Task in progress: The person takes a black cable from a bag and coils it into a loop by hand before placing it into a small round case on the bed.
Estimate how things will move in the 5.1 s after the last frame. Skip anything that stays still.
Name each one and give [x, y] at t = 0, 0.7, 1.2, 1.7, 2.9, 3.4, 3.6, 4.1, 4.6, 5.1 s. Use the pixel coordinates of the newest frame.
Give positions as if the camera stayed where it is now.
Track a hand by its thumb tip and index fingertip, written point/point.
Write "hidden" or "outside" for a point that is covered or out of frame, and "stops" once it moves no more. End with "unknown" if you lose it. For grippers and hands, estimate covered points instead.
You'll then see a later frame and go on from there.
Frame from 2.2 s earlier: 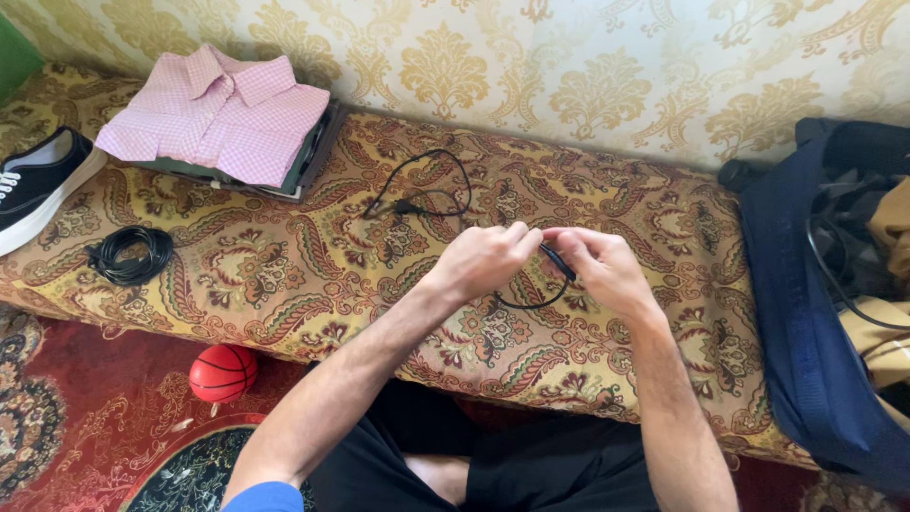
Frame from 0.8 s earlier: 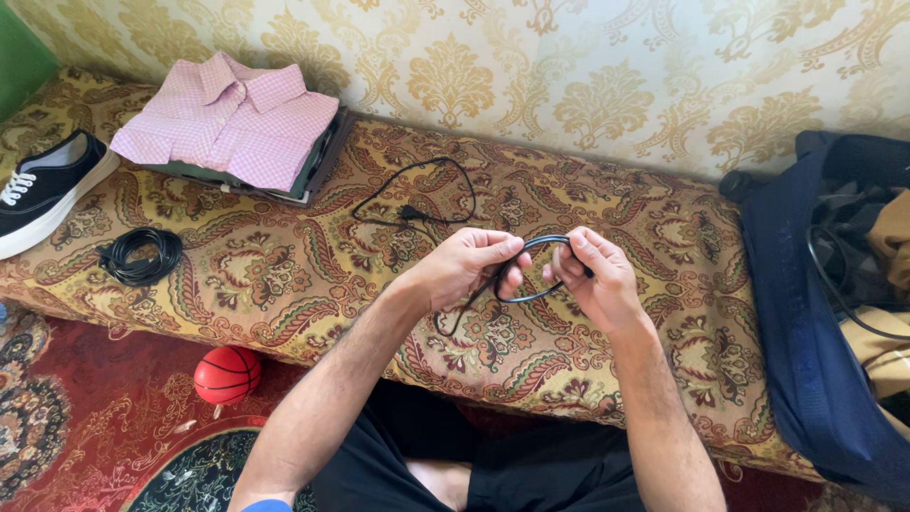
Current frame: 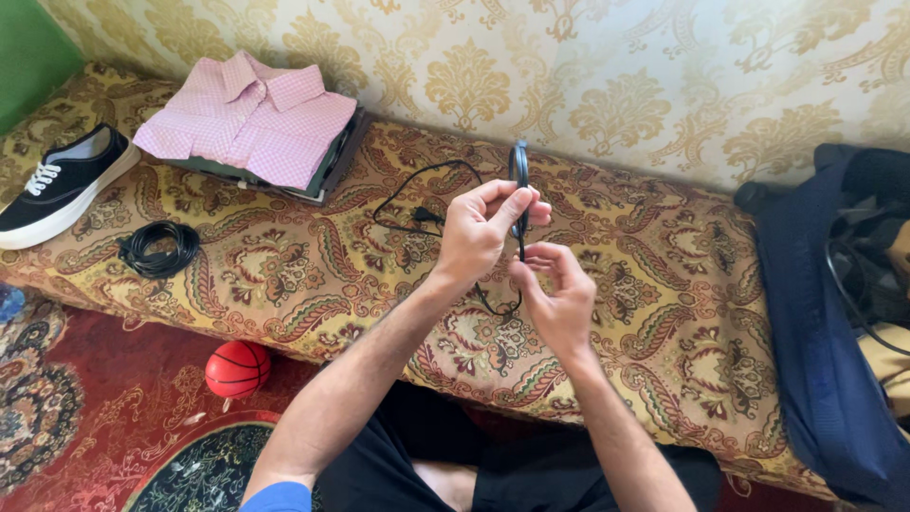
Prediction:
black power cable with plug: [520, 213] [478, 201] [439, 210] [417, 209] [445, 230] [468, 238] [473, 239] [480, 243] [486, 245] [485, 249]
left hand: [526, 193]/[536, 194] [473, 188]/[486, 189] [417, 184]/[431, 185] [396, 193]/[411, 192] [387, 227]/[408, 227] [418, 237]/[436, 243] [422, 238]/[437, 246] [435, 233]/[444, 254] [434, 233]/[442, 253] [439, 239]/[444, 254]
right hand: [514, 265]/[526, 248] [489, 253]/[486, 241] [466, 260]/[461, 250] [458, 257]/[452, 246] [489, 241]/[483, 244] [516, 252]/[500, 255] [520, 249]/[506, 256] [522, 262]/[506, 262] [535, 255]/[522, 247] [526, 262]/[518, 263]

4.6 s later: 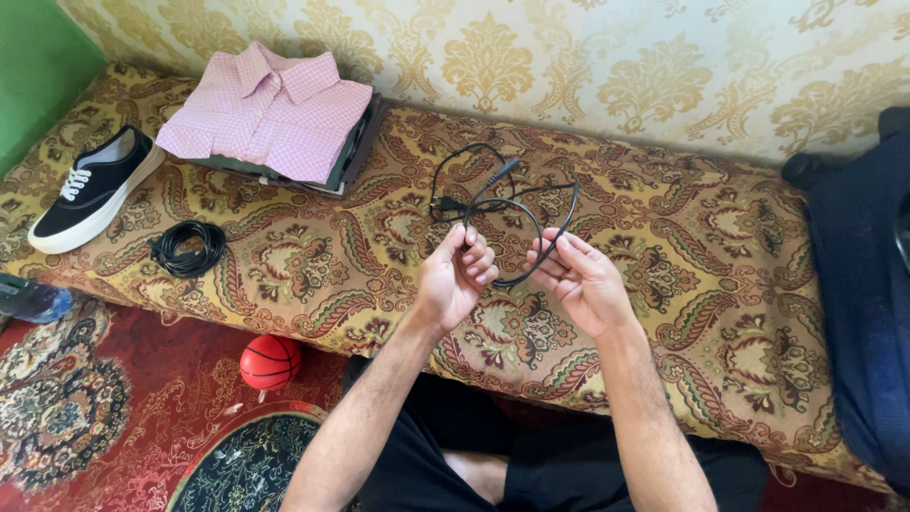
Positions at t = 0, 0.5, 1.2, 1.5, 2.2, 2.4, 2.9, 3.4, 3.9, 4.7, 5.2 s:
black power cable with plug: [512, 233] [511, 238] [507, 241] [513, 242] [514, 250] [515, 250] [527, 249] [529, 256] [545, 254] [576, 252] [589, 251]
left hand: [457, 224]/[466, 244] [462, 230]/[468, 246] [483, 227]/[485, 238] [486, 229]/[486, 214] [484, 243]/[486, 235] [488, 247]/[486, 237] [494, 255]/[496, 243] [503, 255]/[504, 247] [535, 238]/[534, 226] [550, 242]/[569, 210] [555, 204]/[583, 246]
right hand: [565, 241]/[550, 234] [555, 250]/[547, 251] [542, 261]/[534, 256] [553, 261]/[546, 254] [556, 259]/[545, 251] [556, 261]/[547, 229] [529, 259]/[545, 210] [548, 247]/[547, 235] [580, 240]/[576, 226] [595, 245]/[591, 222] [625, 234]/[623, 216]

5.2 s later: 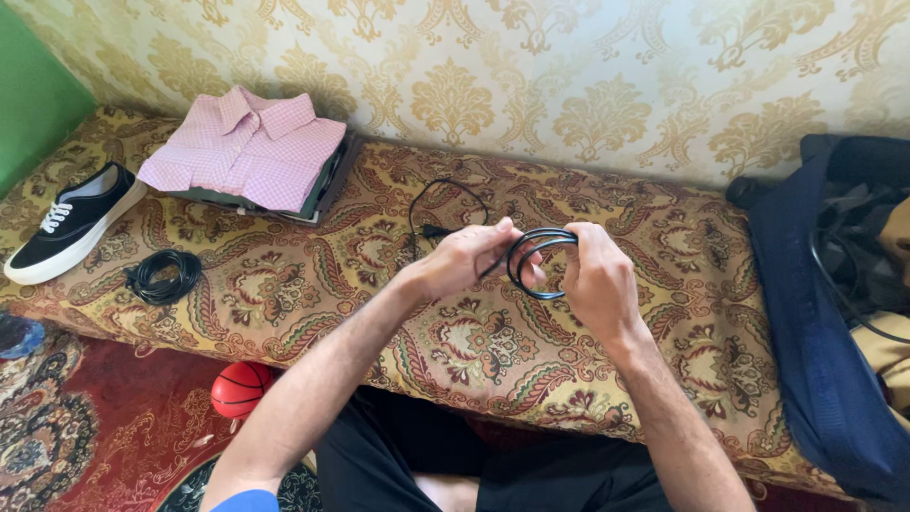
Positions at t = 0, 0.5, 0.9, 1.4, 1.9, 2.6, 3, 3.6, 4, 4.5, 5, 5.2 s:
black power cable with plug: [540, 260] [539, 263] [541, 269] [541, 265] [546, 290] [560, 282] [562, 270] [573, 263] [572, 256] [579, 250] stops
left hand: [507, 218]/[535, 256] [527, 250]/[526, 262] [536, 245]/[530, 268] [522, 241]/[519, 274] [541, 260]/[529, 289] [525, 267]/[532, 259] [528, 242]/[536, 227] [528, 260]/[535, 246] [528, 237]/[531, 221] [521, 236]/[539, 243] [507, 211]/[521, 241] [526, 226]/[544, 232]
right hand: [572, 245]/[569, 229] [560, 256]/[554, 252] [582, 231]/[573, 269] [579, 232]/[578, 269] [581, 271]/[549, 293] [597, 243]/[602, 279] [613, 232]/[607, 268] [635, 226]/[623, 266] [641, 222]/[625, 260] [656, 214]/[634, 252] stops

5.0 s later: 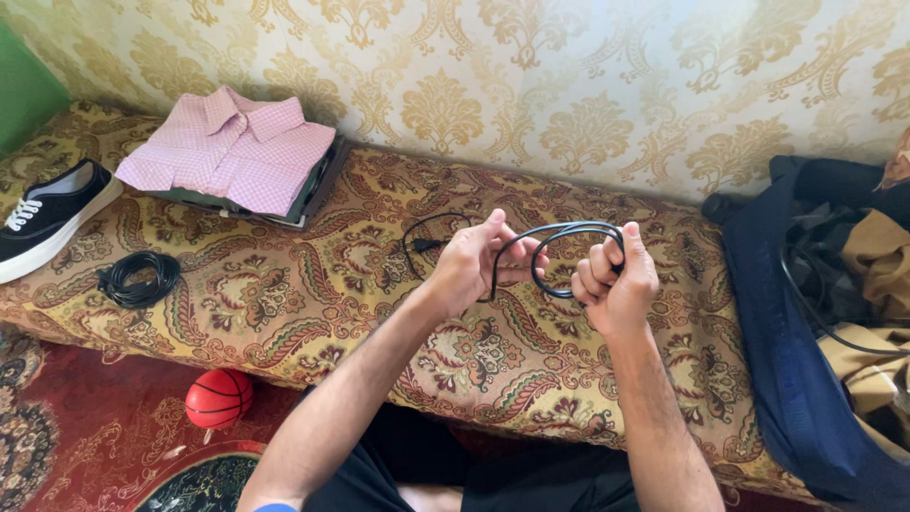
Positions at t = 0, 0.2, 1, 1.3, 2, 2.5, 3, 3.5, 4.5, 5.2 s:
black power cable with plug: [566, 255] [566, 258] [559, 259] [526, 221] [455, 220] [396, 211] [347, 234] [317, 251] [349, 262] [375, 270]
left hand: [501, 219]/[514, 249] [519, 234]/[537, 240] [555, 245]/[569, 263] [528, 202]/[541, 211] [433, 185]/[451, 190] [355, 180]/[369, 192] [290, 211]/[304, 229] [246, 236]/[265, 257] [294, 255]/[310, 274] [315, 256]/[326, 276]
right hand: [640, 226]/[618, 261] [637, 225]/[617, 263] [594, 224]/[585, 257] [573, 239]/[540, 237] [492, 269]/[486, 269] [447, 269]/[451, 255] [409, 289]/[382, 279] [375, 285]/[369, 266] [390, 250]/[402, 219] [389, 249]/[381, 213]

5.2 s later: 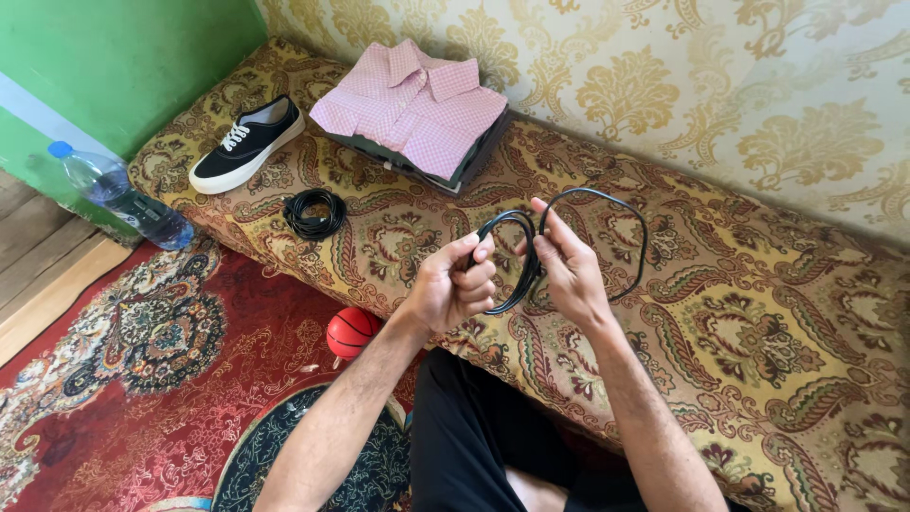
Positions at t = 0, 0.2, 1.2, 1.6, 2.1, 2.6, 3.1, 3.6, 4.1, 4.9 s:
black power cable with plug: [522, 259] [528, 261] [577, 293] [606, 298] [620, 300] [662, 327] [685, 349] [724, 322] [736, 317] [746, 314]
left hand: [470, 234]/[476, 256] [474, 233]/[479, 255] [539, 259]/[534, 283] [561, 259]/[557, 283] [583, 264]/[579, 291] [653, 273]/[671, 242] [660, 295]/[659, 290] [738, 287]/[733, 271] [730, 285]/[718, 274] [724, 286]/[709, 278]
right hand: [538, 239]/[537, 199] [552, 239]/[541, 204] [583, 272]/[571, 229] [642, 264]/[615, 233] [634, 278]/[620, 247] [671, 304]/[697, 235] [697, 326]/[719, 255] [762, 290]/[746, 261] [788, 292]/[770, 266] [815, 292]/[797, 266]

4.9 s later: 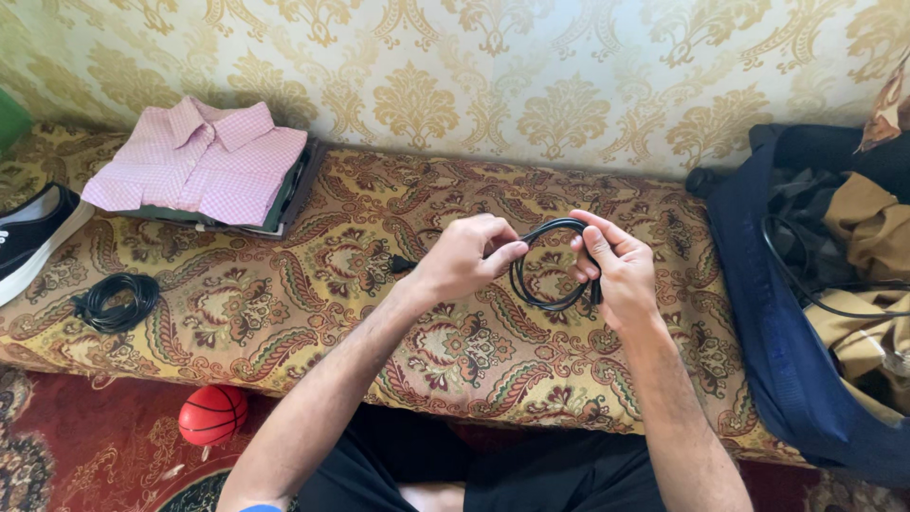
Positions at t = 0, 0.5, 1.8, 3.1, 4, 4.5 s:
black power cable with plug: [552, 263] [540, 255] [550, 229] [531, 199] [493, 167] [500, 195]
left hand: [524, 246]/[517, 243] [497, 238]/[501, 216] [512, 203]/[534, 229] [481, 168]/[488, 203] [462, 138]/[479, 168] [462, 155]/[469, 185]
right hand: [591, 231]/[576, 214] [585, 225]/[572, 208] [610, 202]/[601, 180] [597, 221]/[534, 222] [532, 250]/[520, 239] [524, 263]/[525, 252]

